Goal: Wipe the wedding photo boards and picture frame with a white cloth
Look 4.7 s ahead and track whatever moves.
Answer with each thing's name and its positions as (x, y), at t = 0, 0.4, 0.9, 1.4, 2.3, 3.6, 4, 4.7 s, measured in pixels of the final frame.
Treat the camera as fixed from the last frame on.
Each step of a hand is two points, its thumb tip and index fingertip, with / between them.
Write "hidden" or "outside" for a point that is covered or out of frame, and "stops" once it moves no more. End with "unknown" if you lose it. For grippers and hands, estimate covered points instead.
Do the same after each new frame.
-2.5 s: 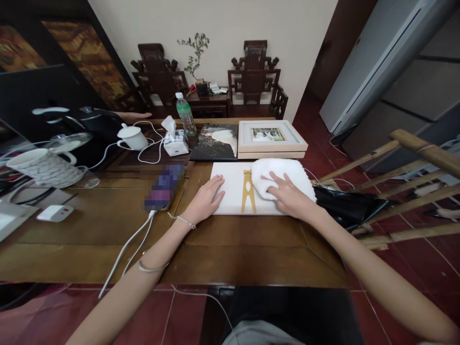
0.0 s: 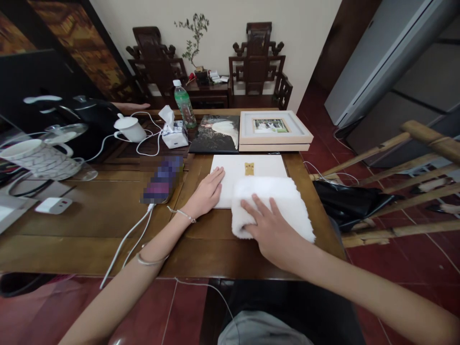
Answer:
white cloth: (271, 207) (262, 180) (259, 181) (258, 188) (257, 187) (297, 197) (286, 172) (299, 206)
right hand: (259, 231)/(243, 227) (260, 198)/(240, 196) (248, 198)/(234, 193) (253, 206)/(234, 205) (254, 203)/(240, 208) (308, 215)/(294, 220) (292, 183)/(281, 186) (309, 227)/(290, 232)

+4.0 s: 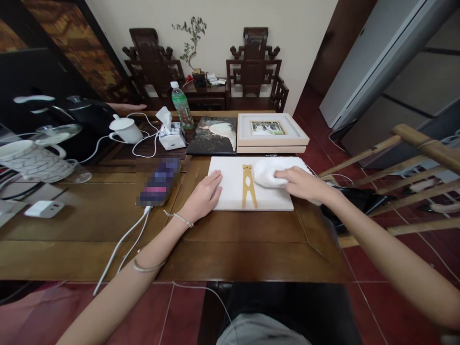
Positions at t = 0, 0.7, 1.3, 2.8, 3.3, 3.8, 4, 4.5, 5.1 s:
white cloth: (283, 173) (296, 207) (268, 167) (261, 206) (257, 170) (240, 194) (253, 199) (234, 160) (282, 164)
left hand: (222, 188)/(224, 176) (222, 188)/(225, 176) (222, 188)/(224, 176) (220, 188)/(225, 176) (221, 187)/(225, 176) (205, 170)/(214, 161) (217, 178)/(220, 168) (223, 188)/(228, 178) (222, 189)/(227, 178)
right hand: (290, 184)/(279, 188) (306, 228)/(288, 233) (263, 177)/(249, 175) (254, 229)/(235, 228) (246, 180)/(233, 179) (234, 216)/(222, 222) (250, 217)/(239, 225) (220, 165)/(216, 168) (281, 167)/(269, 167)

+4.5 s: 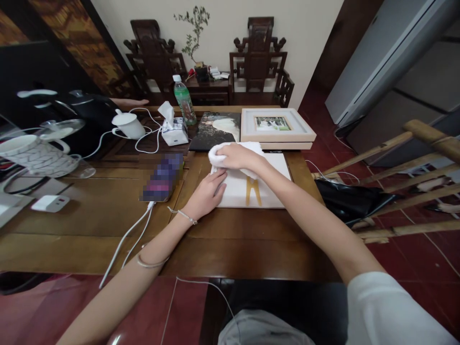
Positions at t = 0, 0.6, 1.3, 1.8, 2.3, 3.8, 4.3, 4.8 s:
white cloth: (237, 156) (287, 161) (288, 165) (289, 183) (284, 174) (262, 191) (261, 167) (247, 189)
left hand: (226, 185)/(231, 175) (226, 185)/(230, 175) (225, 186)/(229, 175) (225, 186)/(229, 175) (226, 186)/(231, 175) (224, 185)/(231, 174) (226, 184)/(231, 174) (218, 173)/(225, 162)
right hand: (224, 161)/(220, 165) (287, 164)/(274, 164) (291, 174)/(283, 176) (299, 198)/(288, 203) (286, 176)/(277, 177) (254, 212)/(236, 211) (256, 181)/(241, 181) (245, 208)/(235, 217)

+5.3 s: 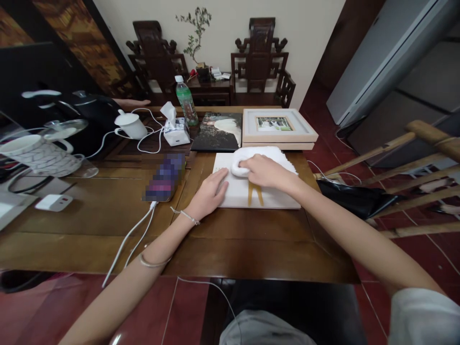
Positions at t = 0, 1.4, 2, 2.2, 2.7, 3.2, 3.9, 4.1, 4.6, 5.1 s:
white cloth: (263, 164) (291, 172) (292, 182) (301, 204) (277, 163) (274, 203) (260, 165) (262, 189) (259, 179) (245, 183)
left hand: (228, 182)/(231, 171) (228, 186)/(229, 173) (228, 187)/(230, 173) (228, 186)/(230, 174) (228, 186)/(230, 174) (225, 185)/(229, 173) (223, 184)/(230, 173) (223, 185)/(230, 173) (224, 184)/(230, 173) (218, 172)/(227, 162)
right hand: (253, 172)/(244, 175) (298, 186)/(291, 188) (300, 197)/(292, 201) (315, 225)/(305, 233) (276, 169)/(265, 169) (275, 228)/(250, 228) (254, 179)/(238, 177) (257, 210)/(236, 207) (254, 194)/(239, 193) (239, 205)/(227, 210)

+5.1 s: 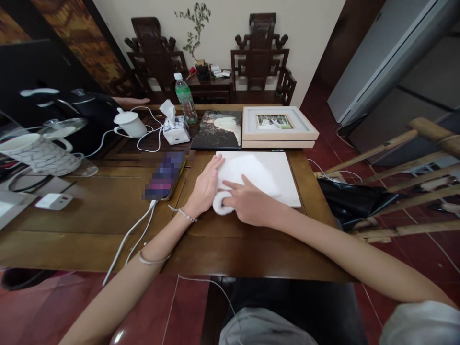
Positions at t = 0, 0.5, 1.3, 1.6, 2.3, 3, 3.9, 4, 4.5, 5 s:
white cloth: (245, 182) (264, 168) (267, 156) (290, 160) (294, 184) (292, 172) (269, 160) (265, 165) (269, 204) (262, 162)
left hand: (218, 170)/(227, 160) (227, 182)/(230, 171) stops
right hand: (239, 204)/(227, 208) (255, 178)/(245, 180) (262, 155)/(253, 158) (293, 173)/(283, 175) (302, 199)/(296, 202) (296, 186)/(285, 189) (265, 172)/(249, 170) (261, 180)/(243, 179) (264, 226)/(245, 229) (252, 176)/(237, 173)

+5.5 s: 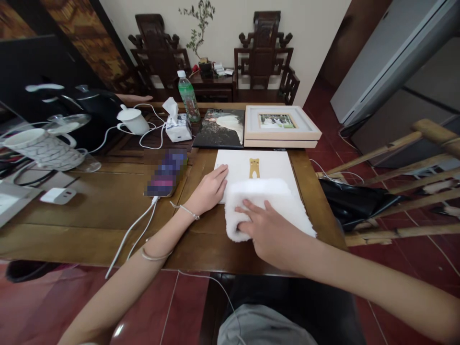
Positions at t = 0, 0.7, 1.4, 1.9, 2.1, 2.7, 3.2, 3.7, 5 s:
white cloth: (267, 209) (242, 172) (257, 159) (252, 152) (279, 155) (299, 191) (287, 157) (306, 208) (269, 191)
left hand: (227, 181)/(232, 170) (207, 163)/(217, 154) (229, 181)/(233, 172) stops
right hand: (257, 233)/(239, 233) (236, 195)/(222, 196) (243, 166)/(234, 167) (243, 151)/(238, 156) (274, 154)/(267, 158) (308, 207)/(294, 214) (288, 161)/(280, 164) (316, 229)/(296, 235) (266, 205)/(246, 206)

